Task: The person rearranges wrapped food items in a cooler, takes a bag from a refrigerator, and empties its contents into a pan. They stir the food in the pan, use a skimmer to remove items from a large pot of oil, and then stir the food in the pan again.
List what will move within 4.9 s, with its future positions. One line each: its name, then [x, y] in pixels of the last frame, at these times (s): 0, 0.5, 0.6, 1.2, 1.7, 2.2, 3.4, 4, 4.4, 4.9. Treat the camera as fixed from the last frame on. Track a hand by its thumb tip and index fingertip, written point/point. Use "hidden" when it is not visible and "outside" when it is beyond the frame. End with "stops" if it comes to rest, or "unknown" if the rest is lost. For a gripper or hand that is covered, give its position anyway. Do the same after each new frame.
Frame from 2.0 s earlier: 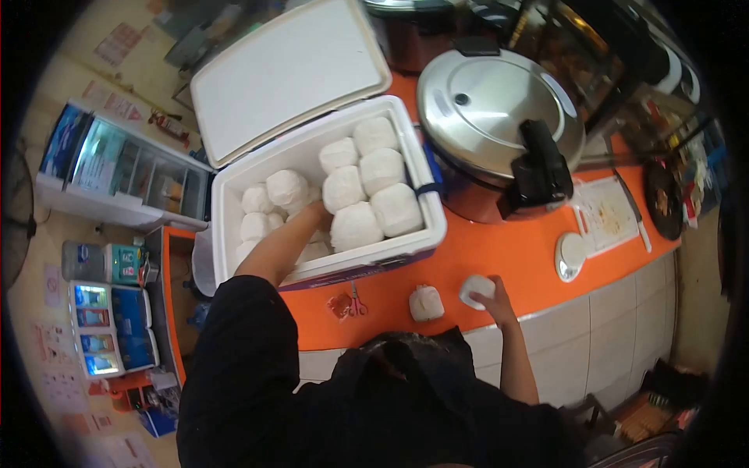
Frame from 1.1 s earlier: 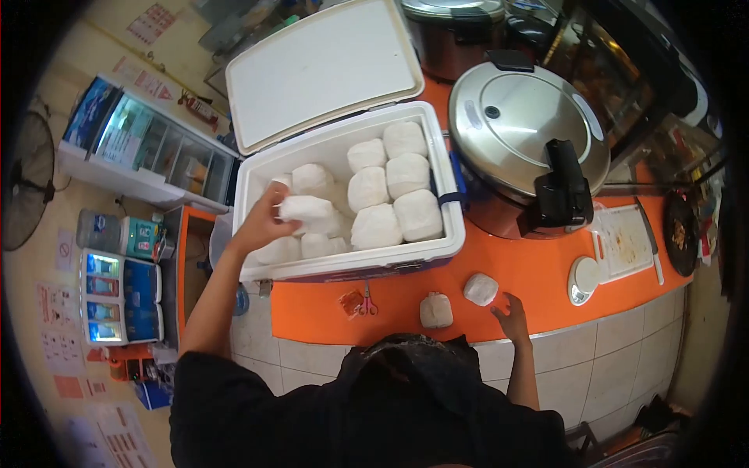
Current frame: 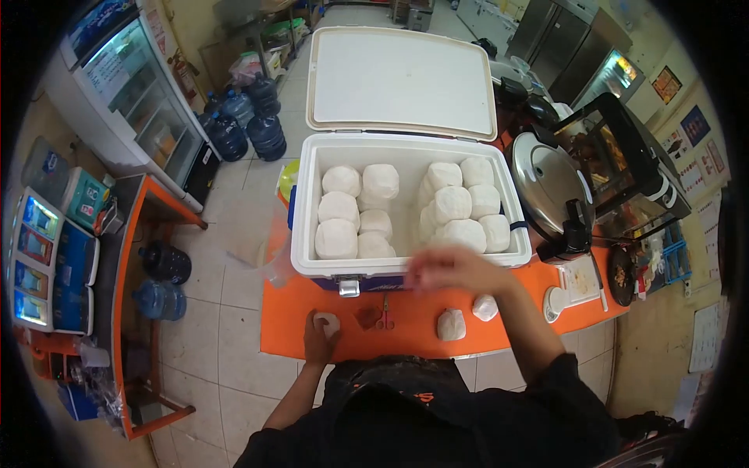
white wrapped rice ball: [326, 324] [300, 318] [300, 319] [292, 312] stops
white wrapped rice ball: [379, 183] [376, 183] [380, 183] [320, 330] [334, 330] [324, 324] [316, 323] stops
white wrapped rice ball: hidden hidden hidden [374, 187] [386, 178] [375, 336] [347, 326] stops
white wrapped rice ball: hidden hidden hidden hidden hidden [373, 197] [372, 194] [343, 232] [299, 320] [358, 328]
white wrapped rice ball: [374, 223] [374, 223] [374, 223] [374, 223] [374, 223] [374, 223] [374, 223] [374, 223] [374, 223] [397, 192]
left hand: [340, 333]/[323, 318] [306, 317]/[283, 304] [302, 314]/[282, 304] [321, 329]/[324, 319] [344, 333]/[329, 316] [331, 336]/[319, 309] [281, 317]/[269, 312] [303, 261]/[311, 236] [295, 317]/[297, 305] [363, 330]/[352, 314]
right hand: [422, 281]/[404, 271] [369, 180]/[378, 177] [372, 178]/[382, 175] [380, 177]/[393, 178] [379, 178]/[392, 170] [374, 337]/[375, 323] [359, 197]/[378, 185] [356, 226]/[350, 217] [374, 223]/[381, 206] [394, 203]/[402, 176]

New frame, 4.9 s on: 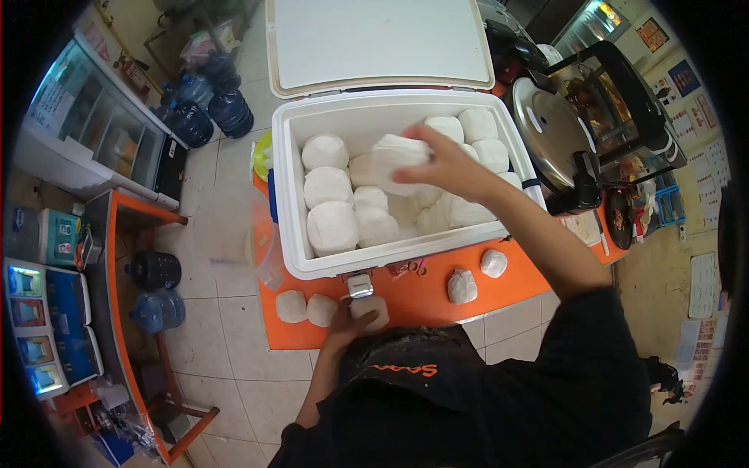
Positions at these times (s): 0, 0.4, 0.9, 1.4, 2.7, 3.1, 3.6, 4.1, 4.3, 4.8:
white wrapped rice ball: [369, 311] [402, 303] [397, 300] stops
white wrapped rice ball: [399, 164] [440, 319] [427, 304] stops
white wrapped rice ball: [376, 227] [376, 227] [376, 227] [380, 216] [353, 331] [334, 317] stops
white wrapped rice ball: [364, 171] [364, 171] [364, 171] [364, 171] [364, 171] [363, 172] [371, 173] [358, 284] [334, 298] [316, 301]
left hand: [375, 314]/[359, 296] [408, 307]/[395, 287] [375, 332]/[374, 321] [338, 342]/[335, 332] [351, 343]/[329, 332] [301, 343]/[289, 340] [305, 308]/[286, 288] [357, 296]/[373, 255] [348, 318]/[342, 265] [326, 315]/[319, 270]
right hand: [399, 180]/[401, 142] [440, 329]/[439, 304] [454, 258]/[449, 259] [377, 229]/[363, 196] [507, 249]/[491, 241] [382, 172]/[350, 169] [387, 174]/[360, 169] [390, 181]/[369, 163] [375, 175]/[363, 165] [386, 191]/[374, 185]

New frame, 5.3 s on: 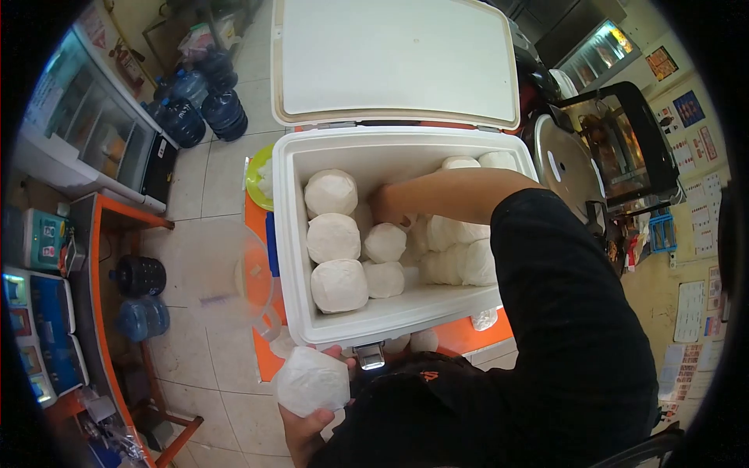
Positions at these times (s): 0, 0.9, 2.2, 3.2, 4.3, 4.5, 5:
white wrapped rice ball: [424, 340] [424, 340] [424, 340] [424, 340] [424, 340] [422, 343] [493, 362]
white wrapped rice ball: [312, 381] [305, 380] [290, 393] [316, 346] [408, 207] stops
white wrapped rice ball: [385, 242] [390, 247] [409, 237] stops
white wrapped rice ball: [384, 280] [384, 280] [414, 274] stops
left hand: [333, 409]/[306, 344] [327, 408]/[298, 345] [310, 425]/[279, 356] [336, 368]/[312, 298] [410, 196]/[389, 192] [460, 343]/[454, 330] [401, 346]/[403, 324]
right hand: [408, 225]/[390, 220] [362, 256]/[357, 254] [391, 276]/[392, 265] [401, 224]/[399, 220] [459, 355]/[455, 338] [426, 359]/[418, 334] [511, 387]/[474, 352]

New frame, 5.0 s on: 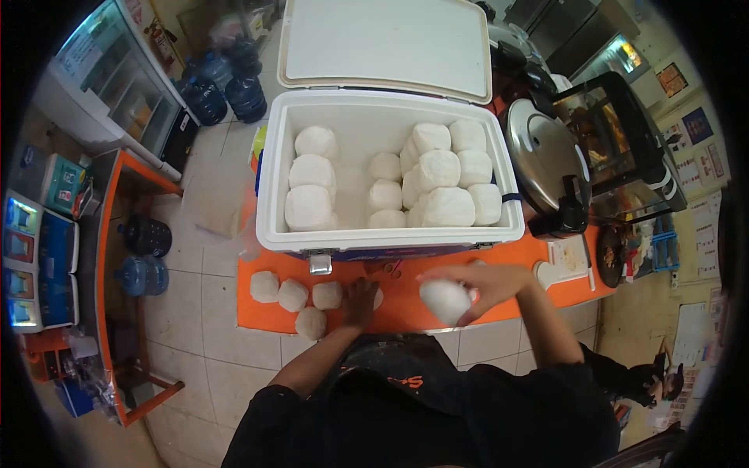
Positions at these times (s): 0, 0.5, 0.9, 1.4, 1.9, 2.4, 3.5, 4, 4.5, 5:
white wrapped rice ball: [328, 295] [328, 295] [328, 295] [328, 295] [328, 295] [351, 309] [386, 227] [387, 224] [389, 220] [390, 216]
white wrapped rice ball: [371, 297] [370, 281] [386, 187] stops
white wrapped rice ball: [446, 300] [388, 158] [382, 160] [382, 160] [382, 160] [382, 160] [382, 160] [382, 160] hidden hidden
white wrapped rice ball: [310, 323] [310, 323] [310, 323] [310, 323] [316, 320] [314, 319] [248, 275] [371, 149] [382, 158] [373, 157]
left hand: [373, 306]/[376, 283] [365, 313]/[380, 240] [369, 202]/[400, 170] [414, 171]/[421, 150] [330, 320]/[322, 303] [324, 329]/[308, 309] [268, 305]/[240, 232] [370, 170]/[382, 123] [396, 143]/[370, 137] [364, 140]/[379, 158]
right hand: [461, 326]/[421, 277] [381, 162]/[362, 150] [457, 145]/[445, 115] [505, 288]/[502, 277] [367, 314]/[354, 300] [358, 325]/[348, 300] [408, 223]/[369, 221] [396, 231]/[375, 219] [446, 229]/[429, 215] [493, 313]/[486, 301]

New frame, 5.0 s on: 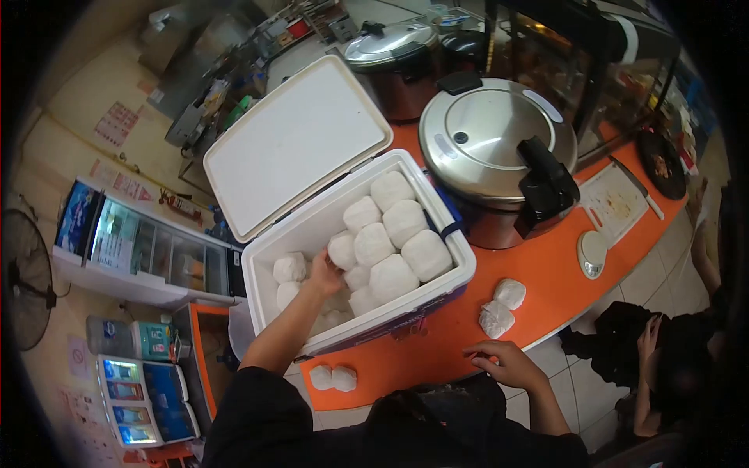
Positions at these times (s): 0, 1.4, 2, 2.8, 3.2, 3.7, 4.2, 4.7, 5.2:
white wrapped rice ball: [322, 377] [327, 377] [290, 400] [355, 296] [361, 296] hidden hidden hidden [358, 298]
white wrapped rice ball: [344, 378] [342, 379] [297, 386] [348, 271] stops
left hand: [323, 243]/[351, 246] [337, 388]/[321, 365] [299, 423]/[294, 384] [361, 307]/[352, 275] [357, 273]/[370, 275] [414, 248]/[418, 253] [462, 241]/[462, 244] [294, 248]/[297, 243] [287, 286]/[271, 266]
right hand: [475, 363]/[468, 351] [356, 388]/[337, 387] [311, 407]/[278, 376] [342, 253]/[321, 237] [470, 299]/[466, 280] [515, 354]/[512, 343] [517, 385]/[516, 377] [518, 380]/[518, 373] [496, 358]/[495, 348]

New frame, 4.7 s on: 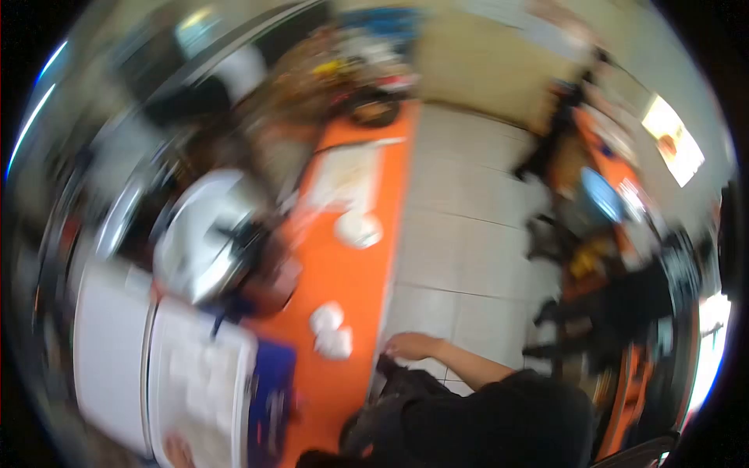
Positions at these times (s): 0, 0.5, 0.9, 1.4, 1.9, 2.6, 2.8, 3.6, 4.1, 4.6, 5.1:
white wrapped rice ball: hidden [184, 446] [184, 438] [181, 398] [175, 402] stops
white wrapped rice ball: [208, 454] [208, 454] [208, 454] [207, 451] [207, 449] [202, 410] [202, 412] stops
white wrapped rice ball: outside outside outside outside outside outside outside [208, 448] [227, 420] stops
white wrapped rice ball: hidden hidden hidden hidden hidden hidden hidden hidden outside [227, 467] [175, 432]
left hand: [172, 424]/[172, 420] [193, 452]/[174, 448] [195, 435]/[175, 439] [196, 407]/[171, 385] [218, 452]/[197, 447] [201, 404]/[184, 405] [200, 407]/[189, 410] [210, 449]/[200, 441] [218, 459]/[206, 447] outside/[222, 459] [176, 431]/[169, 428]
right hand: [388, 360]/[386, 355] [355, 366]/[348, 361] [347, 373]/[342, 368] [339, 370]/[334, 365] [335, 372]/[329, 366] [335, 373]/[329, 366] [339, 374]/[333, 368] [336, 368]/[330, 362] stops

